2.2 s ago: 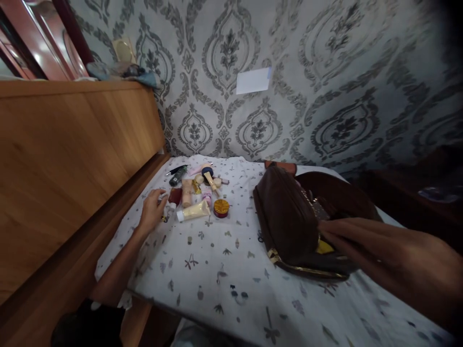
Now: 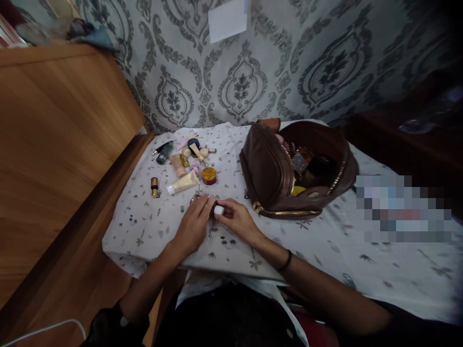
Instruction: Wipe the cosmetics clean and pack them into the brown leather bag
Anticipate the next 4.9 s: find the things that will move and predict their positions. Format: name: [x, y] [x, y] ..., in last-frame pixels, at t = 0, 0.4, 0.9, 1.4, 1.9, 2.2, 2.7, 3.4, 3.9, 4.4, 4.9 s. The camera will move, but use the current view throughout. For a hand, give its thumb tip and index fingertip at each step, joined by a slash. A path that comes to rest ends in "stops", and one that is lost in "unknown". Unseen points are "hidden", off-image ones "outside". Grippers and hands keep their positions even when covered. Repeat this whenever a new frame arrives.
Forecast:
dark red bottle with white cap: [213, 208] [207, 205] [206, 205] [215, 208] [205, 208] [203, 207] [211, 204] [204, 198] [213, 197] [207, 203] [208, 197]
white wipe: [189, 204] [193, 201] [187, 205] [189, 205] [190, 206] [187, 218] [206, 217] [192, 206] [206, 208] [196, 211] [199, 204]
left hand: [201, 215]/[214, 197] [189, 205]/[197, 191] [185, 204]/[193, 195] [207, 212]/[223, 200] [187, 204]/[197, 193] [184, 204]/[191, 195] [204, 209]/[209, 193] [192, 203]/[196, 192] [200, 212]/[208, 193] [192, 214]/[200, 199] [198, 210]/[201, 192]
right hand: [214, 215]/[212, 205] [214, 212]/[211, 201] [216, 209]/[213, 195] [213, 214]/[217, 194] [216, 212]/[210, 205] [216, 212]/[210, 204] [206, 203]/[206, 201] [208, 197]/[207, 192] [206, 191]/[214, 193] [206, 203]/[205, 195] [206, 196]/[207, 191]

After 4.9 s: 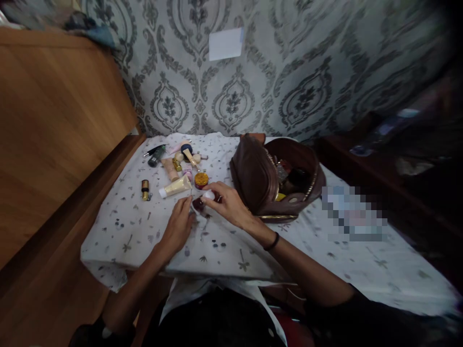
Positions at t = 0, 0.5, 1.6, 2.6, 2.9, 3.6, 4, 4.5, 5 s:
dark red bottle with white cap: [203, 200] [214, 199] [303, 188] hidden hidden hidden hidden [299, 197] [298, 197]
left hand: [191, 213]/[195, 195] [192, 212]/[201, 205] [265, 232]/[272, 221] [267, 219]/[279, 220] unknown
right hand: [201, 199]/[202, 194] [218, 193]/[219, 191] [307, 165]/[310, 173] [301, 191]/[293, 184] [301, 195]/[287, 187] [295, 184]/[290, 185] [297, 186]/[295, 184] [303, 190]/[299, 189] [315, 184]/[313, 186]

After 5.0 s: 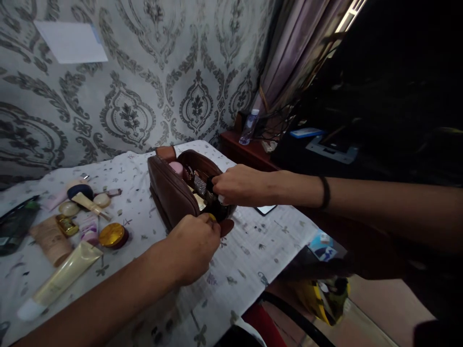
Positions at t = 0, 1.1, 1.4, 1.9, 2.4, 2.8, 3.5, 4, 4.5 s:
left hand: [205, 248]/[212, 237] [153, 298]/[174, 286] [152, 307]/[171, 296] [116, 329]/[134, 310] [88, 327]/[112, 306] [97, 336]/[90, 300] [64, 328]/[79, 303] [46, 267]/[54, 272] [68, 188]/[93, 182]
right hand: [225, 196]/[225, 197] [212, 222]/[218, 227] [216, 226]/[220, 231] unknown

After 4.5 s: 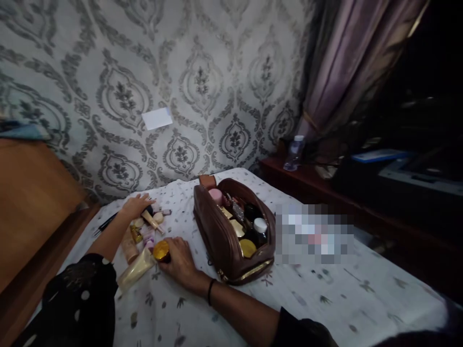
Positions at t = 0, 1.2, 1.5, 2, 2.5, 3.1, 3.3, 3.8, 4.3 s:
white wipe: hidden [145, 325] [145, 325] [138, 321] [179, 270] [165, 282] [158, 288] [151, 298] [147, 304]
beige jar with navy lid: [147, 209] [154, 270] [166, 277] [166, 279] [178, 284] [165, 277] [167, 276] [163, 278] [160, 275]
left hand: [141, 206]/[155, 203] [158, 285]/[155, 258] [147, 308]/[147, 283] [145, 305]/[149, 296] [177, 274]/[182, 258] [173, 278]/[161, 261] [172, 281]/[157, 272] [164, 285]/[153, 282] [159, 286]/[154, 293]
right hand: [159, 265]/[162, 246] [146, 292]/[153, 257] [160, 303]/[165, 268] [164, 298]/[164, 267] [168, 294]/[162, 280] [165, 298]/[166, 273] [166, 296]/[167, 274] [164, 301]/[161, 270] [163, 298]/[163, 265]

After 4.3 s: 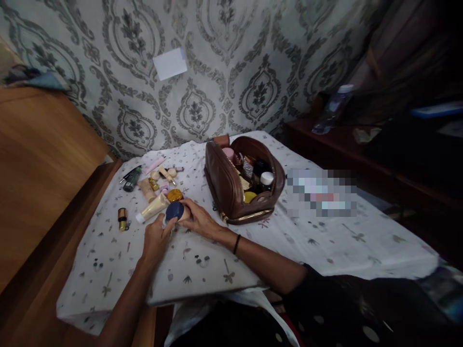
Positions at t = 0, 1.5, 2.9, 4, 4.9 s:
white wipe: [164, 220] [158, 221] [147, 228] [160, 227] [156, 219]
beige jar with navy lid: [174, 212] [172, 225] [166, 224] [175, 224] [170, 232]
left hand: [173, 217]/[170, 222] [173, 219]/[172, 212] [169, 234]/[163, 210] [169, 235]/[170, 214] [161, 219]/[161, 212]
right hand: [176, 225]/[176, 204] [175, 236]/[171, 217] [170, 241]/[164, 216] [172, 236]/[169, 217] [176, 241]/[168, 220]

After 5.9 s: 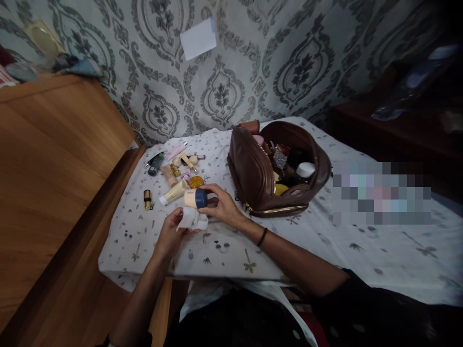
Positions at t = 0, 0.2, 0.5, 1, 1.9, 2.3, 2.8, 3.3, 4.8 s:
white wipe: [192, 220] [185, 213] [180, 208] [176, 212] [191, 212] [196, 214] [200, 220] stops
beige jar with navy lid: [195, 199] [198, 206] [194, 199] [193, 201] [268, 125] [277, 127] [264, 141] [276, 142] [276, 142]
left hand: [195, 223]/[192, 213] [185, 210]/[184, 202] [179, 206]/[179, 197] [185, 212]/[181, 198] [193, 197]/[191, 192] [199, 194]/[197, 190] [208, 204]/[195, 215] [209, 204]/[205, 205] [208, 205]/[202, 209]
right hand: [197, 209]/[198, 189] [196, 217]/[192, 199] [197, 210]/[196, 190] [197, 213]/[196, 192] [246, 152]/[248, 112] [269, 140]/[267, 128] [265, 149]/[263, 143] [277, 125]/[273, 119] [250, 131]/[246, 130]

